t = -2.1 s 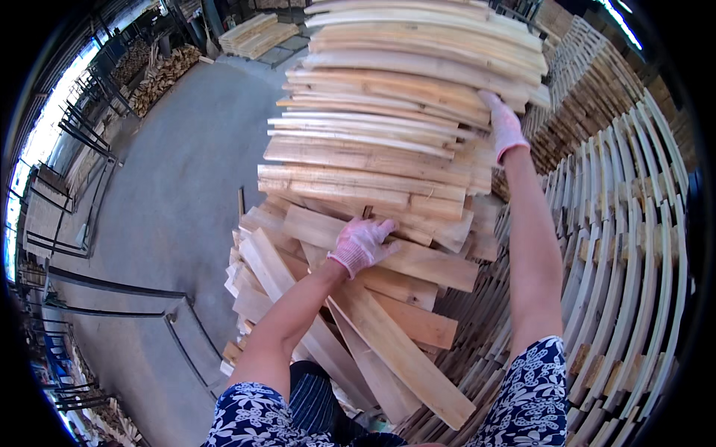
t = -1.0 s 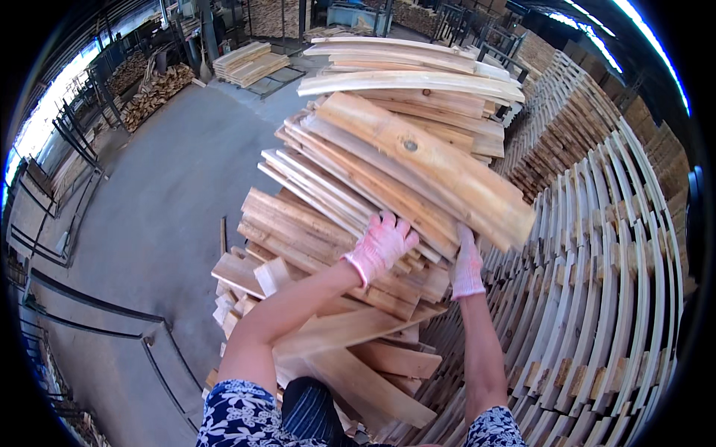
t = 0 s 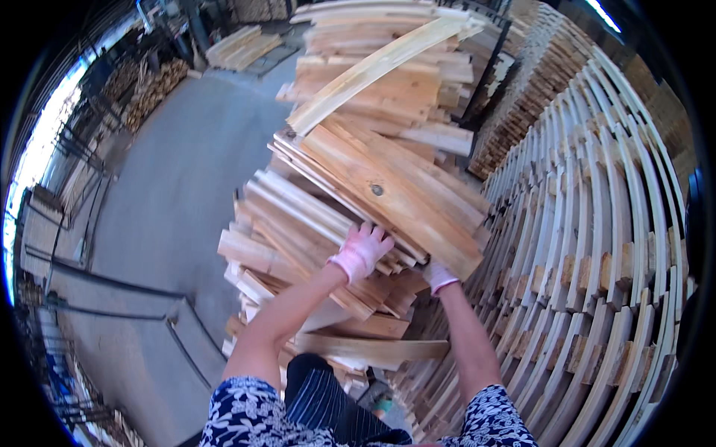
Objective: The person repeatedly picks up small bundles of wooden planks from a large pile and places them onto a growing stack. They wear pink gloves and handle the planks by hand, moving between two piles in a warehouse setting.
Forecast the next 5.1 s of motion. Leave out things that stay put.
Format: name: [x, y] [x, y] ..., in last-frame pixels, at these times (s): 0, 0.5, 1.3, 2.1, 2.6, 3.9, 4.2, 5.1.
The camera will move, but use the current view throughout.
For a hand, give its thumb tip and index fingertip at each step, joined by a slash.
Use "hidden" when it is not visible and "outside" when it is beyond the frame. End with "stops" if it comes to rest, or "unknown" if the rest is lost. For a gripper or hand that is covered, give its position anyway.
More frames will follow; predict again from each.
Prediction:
bundle of wooden planks: [397, 190] [381, 209] [395, 227] [354, 203] [356, 241] [346, 366] [355, 390] [348, 383]
yellowish wooden plank: [375, 67] [375, 67] [374, 192] [352, 249] [344, 286] [320, 355] [323, 361] [318, 381]
left hand: [372, 257]/[384, 241] [365, 283]/[366, 271] [288, 233]/[283, 192] [391, 283]/[375, 299] [361, 322]/[361, 318] [322, 392]/[321, 367] [318, 386]/[322, 367] [314, 399]/[324, 386]
right hand: [419, 244]/[427, 231] [426, 255]/[420, 248] [472, 332]/[477, 326] [430, 248]/[448, 218] [399, 301]/[415, 285] [367, 396]/[352, 382] [357, 429]/[357, 409] [343, 420]/[366, 387]

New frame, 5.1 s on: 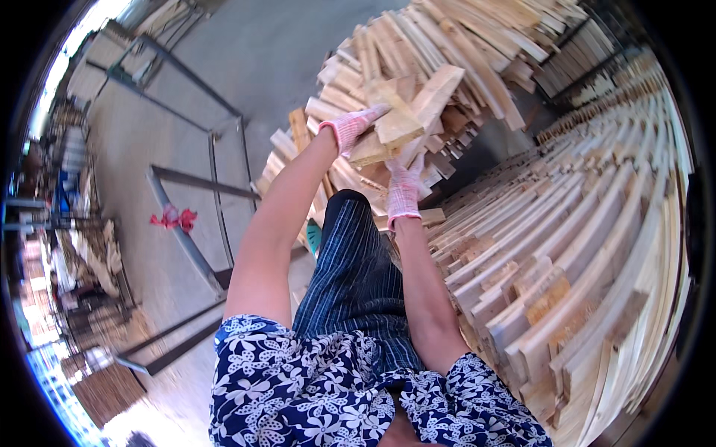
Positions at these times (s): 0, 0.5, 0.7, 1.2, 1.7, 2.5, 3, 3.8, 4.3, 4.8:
bundle of wooden planks: [420, 114] [414, 128] [413, 128] [414, 131] [397, 131] hidden outside outside outside outside
yellowish wooden plank: [392, 112] [392, 127] [388, 134] [380, 139] [348, 133] [667, 336] [634, 355] [632, 364] outside [575, 438]
left hand: [390, 106]/[394, 118] [388, 128]/[387, 139] [388, 137]/[386, 147] [374, 161]/[362, 155] [325, 169]/[318, 142] unknown
right hand: [390, 157]/[417, 151] [397, 181]/[423, 165] [396, 181]/[426, 166] [397, 186]/[422, 168] [385, 231]/[429, 200] outside outside [586, 436]/[602, 425] [612, 434]/[615, 418] [596, 436]/[601, 421]

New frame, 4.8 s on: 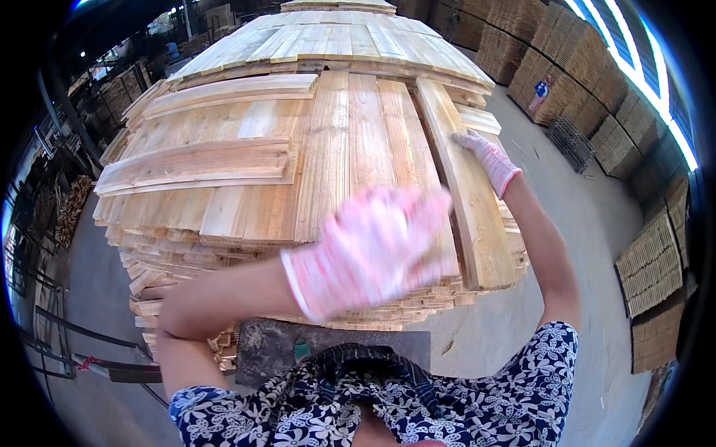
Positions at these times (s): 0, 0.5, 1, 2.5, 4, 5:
bundle of wooden planks: hidden hidden hidden [151, 297] [149, 311] [160, 319]
left hand: [447, 267]/[442, 199] [475, 287]/[489, 256] [465, 272]/[475, 249] [202, 322]/[209, 323] [150, 320]/[161, 331] [169, 331]/[177, 345]
right hand: [456, 135]/[456, 134] [425, 148]/[445, 117] [456, 132]/[460, 124] [175, 316]/[166, 302] [162, 308]/[166, 295] [184, 308]/[189, 294]

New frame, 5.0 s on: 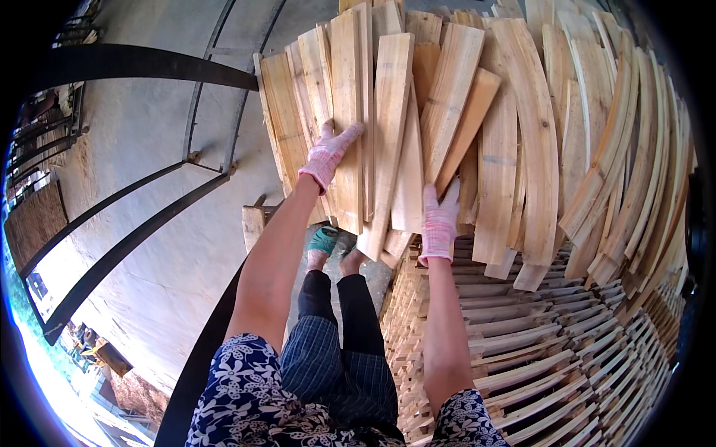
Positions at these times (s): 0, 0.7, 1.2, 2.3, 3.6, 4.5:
bundle of wooden planks: [394, 134] [389, 133] [378, 137] [369, 146] outside hidden
left hand: [361, 126]/[328, 123] [363, 130]/[346, 129] [350, 145]/[357, 143] [342, 155]/[351, 152] [307, 344]/[325, 303] unknown
right hand: [426, 186]/[456, 183] [418, 176]/[444, 155] [417, 156]/[454, 150] [386, 176]/[437, 157] [411, 417]/[465, 351] unknown

